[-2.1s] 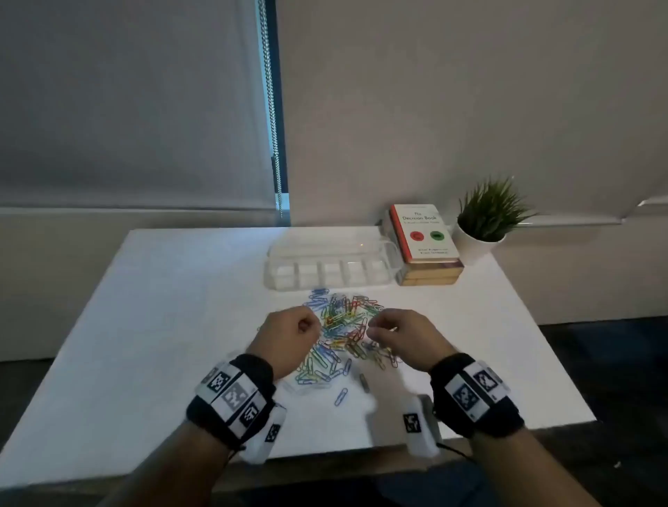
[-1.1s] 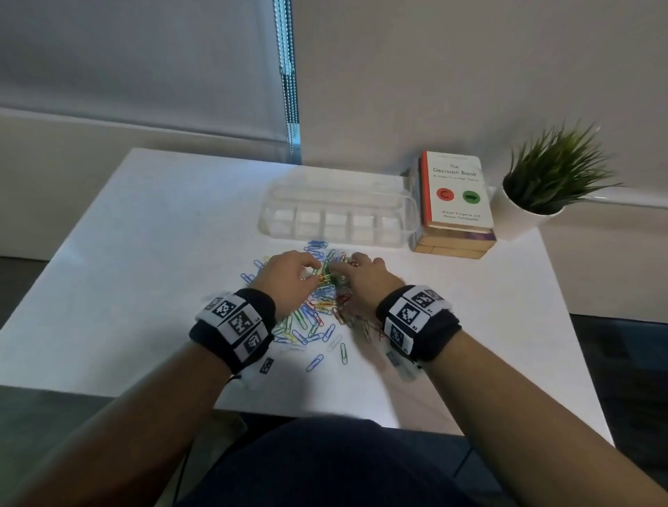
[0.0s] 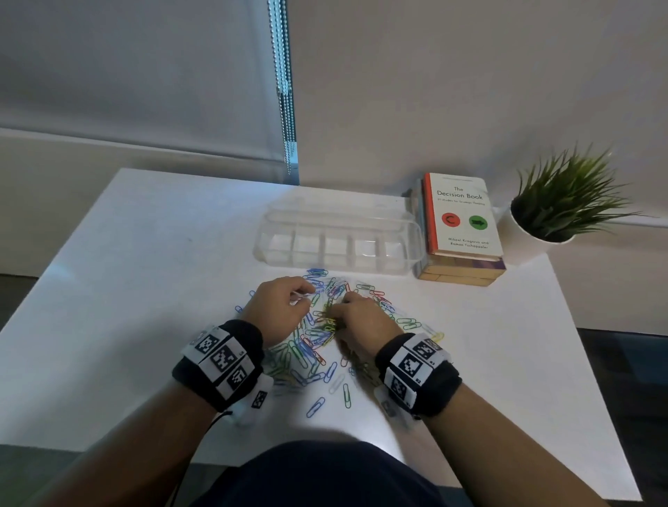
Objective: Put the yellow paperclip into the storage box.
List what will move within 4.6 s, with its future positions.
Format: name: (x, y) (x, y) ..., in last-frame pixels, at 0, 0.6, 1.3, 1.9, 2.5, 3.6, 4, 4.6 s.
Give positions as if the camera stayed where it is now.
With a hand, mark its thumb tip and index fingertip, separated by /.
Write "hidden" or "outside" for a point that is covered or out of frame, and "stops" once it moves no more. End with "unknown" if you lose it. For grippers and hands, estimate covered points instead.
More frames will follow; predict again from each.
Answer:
bunch of colored paperclips: (328, 320) (329, 284) (303, 290) (289, 286) (295, 289) (302, 281) (300, 275) (301, 271)
yellow paperclip: hidden hidden (298, 282) (309, 228) hidden (295, 234) stops
left hand: (305, 297)/(314, 289) (316, 259)/(348, 270) (303, 263)/(331, 266) (288, 263)/(318, 267) (288, 247)/(308, 264) (286, 238)/(325, 270) (282, 235)/(324, 264) (282, 230)/(328, 256)
right hand: (343, 331)/(322, 318) (331, 295)/(314, 288) (330, 272)/(331, 268) (330, 235)/(329, 243) (289, 267)/(289, 263) (316, 229)/(317, 237) (345, 234)/(338, 239) (319, 250)/(323, 250)

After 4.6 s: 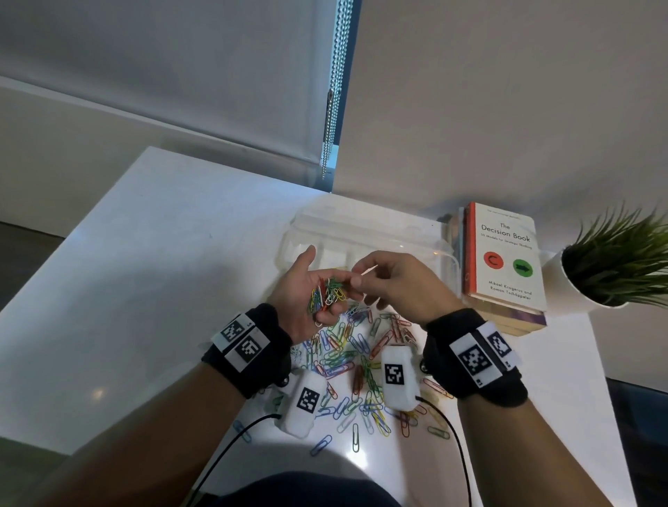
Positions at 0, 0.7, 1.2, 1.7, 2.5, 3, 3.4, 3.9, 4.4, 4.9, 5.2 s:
bunch of colored paperclips: (327, 296) (333, 294) (324, 296) (304, 287) (294, 272) (301, 268) (323, 280) (329, 299) (334, 303) (342, 287) (342, 278)
green paperclip: hidden hidden (378, 259) (400, 257) hidden hidden (401, 295) stops
left hand: (313, 248)/(358, 284) (325, 248)/(357, 261) (313, 251)/(350, 276) (290, 244)/(330, 265) (270, 227)/(318, 247) (280, 219)/(331, 245) (301, 223)/(354, 261) (316, 235)/(364, 281) (342, 257)/(363, 289) (365, 293)/(364, 298) (363, 285)/(362, 293)
right hand: (351, 279)/(355, 279) (343, 282)/(339, 259) (387, 257)/(384, 259) (413, 258)/(409, 261) (384, 289)/(372, 283) (386, 286)/(382, 275) (390, 263)/(385, 260) (339, 297)/(345, 298) (368, 294)/(367, 294) (377, 293)/(374, 286) (384, 281)/(383, 282)

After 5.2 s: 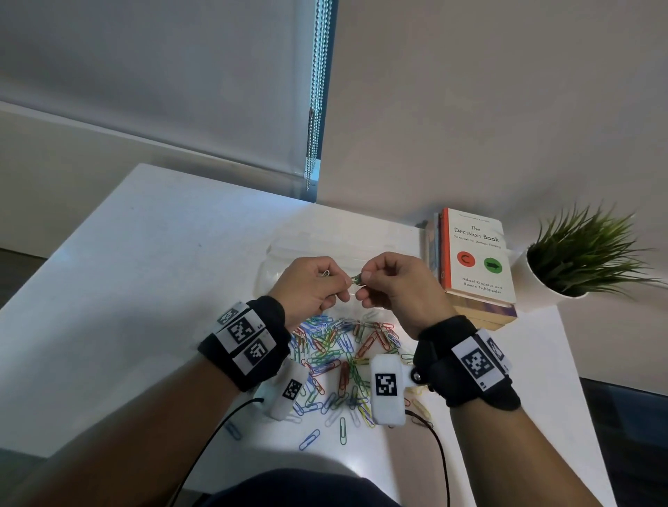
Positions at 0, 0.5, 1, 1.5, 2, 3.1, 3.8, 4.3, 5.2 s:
bunch of colored paperclips: (325, 276) (317, 280) (309, 284) (301, 288) (302, 284) (301, 292) (277, 294) (282, 283) (291, 284)
green paperclip: (354, 279) (339, 274) (322, 268) (381, 255) (374, 301) stops
red paperclip: hidden hidden hidden hidden (306, 287) (309, 294) (282, 295) (288, 284) hidden
left hand: (345, 282)/(344, 288) (327, 278)/(329, 285) (309, 273)/(310, 280) (310, 257)/(320, 275) (295, 255)/(323, 259) (307, 265)/(324, 266) (283, 269)/(293, 275) (272, 252)/(306, 264) (279, 253)/(318, 261)
right hand: (364, 277)/(363, 278) (392, 270)/(389, 265) (360, 277)/(353, 276) (391, 253)/(391, 255) (372, 266)/(369, 261) (328, 273)/(321, 272) (363, 267)/(361, 267) (353, 274)/(348, 276) (311, 291)/(306, 277)

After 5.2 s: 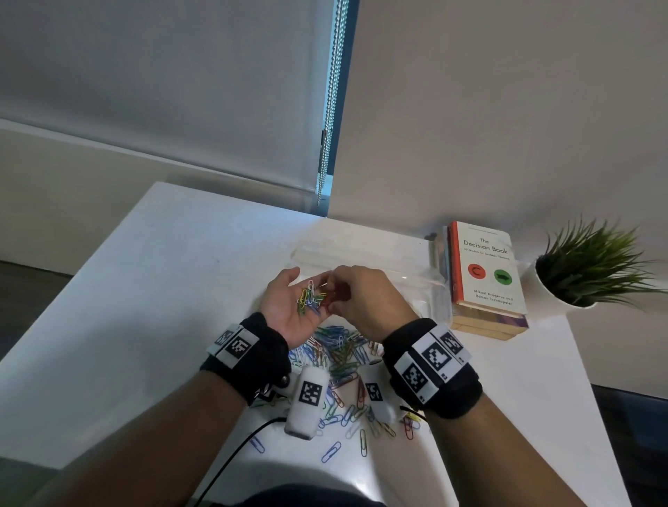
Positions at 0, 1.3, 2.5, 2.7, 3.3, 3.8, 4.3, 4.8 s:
bunch of colored paperclips: (310, 299) (323, 298) (319, 307) (317, 309) (316, 316) (285, 302) (300, 301) (305, 318)
yellow paperclip: hidden (332, 297) (310, 310) (314, 310) (329, 288) (341, 272) (334, 274) (327, 276)
white paperclip: hidden hidden hidden hidden hidden (295, 296) (312, 296) (322, 298)
left hand: (298, 270)/(335, 277) (315, 271)/(344, 277) (308, 273)/(346, 288) (307, 273)/(341, 286) (319, 277)/(345, 291) (280, 277)/(302, 282) (290, 274)/(321, 281) (301, 290)/(332, 294)
right hand: (331, 306)/(325, 293) (441, 302)/(440, 299) (335, 295)/(333, 300) (330, 296)/(316, 293) (324, 296)/(317, 298) (346, 261)/(343, 270) (329, 275)/(329, 272) (330, 311)/(321, 312)

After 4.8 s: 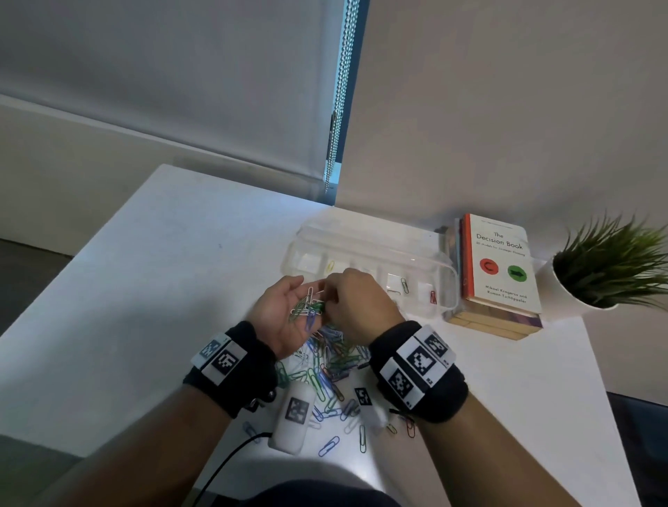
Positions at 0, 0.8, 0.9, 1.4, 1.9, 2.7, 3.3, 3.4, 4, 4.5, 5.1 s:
bunch of colored paperclips: (307, 307) (319, 305) (318, 307) (325, 312) (325, 311) (326, 309) (328, 313) (327, 309) (318, 302) (286, 286) (283, 287)
white paperclip: (325, 287) (341, 291) (342, 290) (351, 284) (345, 302) hidden hidden hidden hidden hidden hidden
blue paperclip: hidden hidden hidden hidden hidden (327, 323) (328, 324) (327, 321) (324, 287) (322, 259) hidden
left hand: (304, 278)/(335, 283) (329, 274)/(352, 284) (337, 281)/(351, 284) (342, 289)/(346, 289) (348, 320)/(356, 315) (306, 256)/(358, 288) (324, 266)/(360, 293) (325, 270)/(358, 291) (306, 267)/(342, 274) (272, 259)/(301, 263) (271, 262)/(298, 264)
right hand: (333, 301)/(323, 302) (352, 292)/(346, 293) (352, 292)/(345, 289) (362, 280)/(354, 275) (353, 289)/(341, 293) (347, 275)/(340, 270) (356, 280)/(360, 283) (360, 280)/(364, 282) (328, 302)/(320, 295) (326, 260)/(329, 261) (357, 246)/(359, 244)

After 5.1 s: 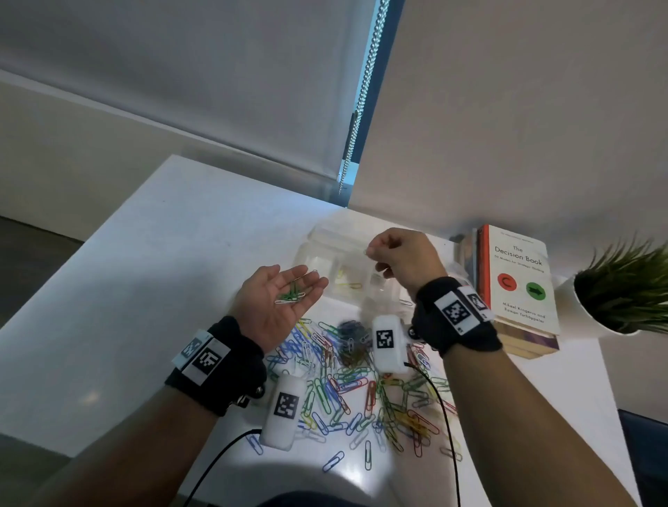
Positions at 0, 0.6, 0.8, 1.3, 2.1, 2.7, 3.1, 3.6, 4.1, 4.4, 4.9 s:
bunch of colored paperclips: (292, 294) (313, 297) (317, 298) (342, 312) (347, 320) (334, 306) (343, 304) (334, 306) (330, 301) (325, 298) (334, 302)
green paperclip: hidden (411, 268) (397, 274) hidden hidden hidden hidden hidden (405, 299) (405, 299) hidden
green paperclip: hidden hidden hidden hidden (370, 297) (416, 286) (414, 290) (412, 295) (410, 301) (410, 301) hidden
green paperclip: hidden hidden hidden hidden hidden (333, 308) (341, 306) (378, 286) (415, 266) (419, 293) hidden
left hand: (281, 267)/(308, 270) (308, 268)/(337, 273) (311, 267)/(343, 274) (336, 264)/(379, 284) (342, 263)/(381, 297) (328, 258)/(363, 279) (340, 272)/(367, 274) (334, 261)/(367, 279) (332, 266)/(358, 274) (324, 262)/(350, 269) (331, 257)/(366, 274)
right hand: (371, 254)/(374, 253) (420, 271)/(416, 266) (409, 276)/(400, 273) (354, 306)/(341, 295) (375, 299)/(371, 295) (421, 280)/(419, 285) (367, 290)/(365, 292) (355, 305)/(347, 313) (418, 268)/(418, 272) (419, 288)/(420, 289) (343, 308)/(335, 298)

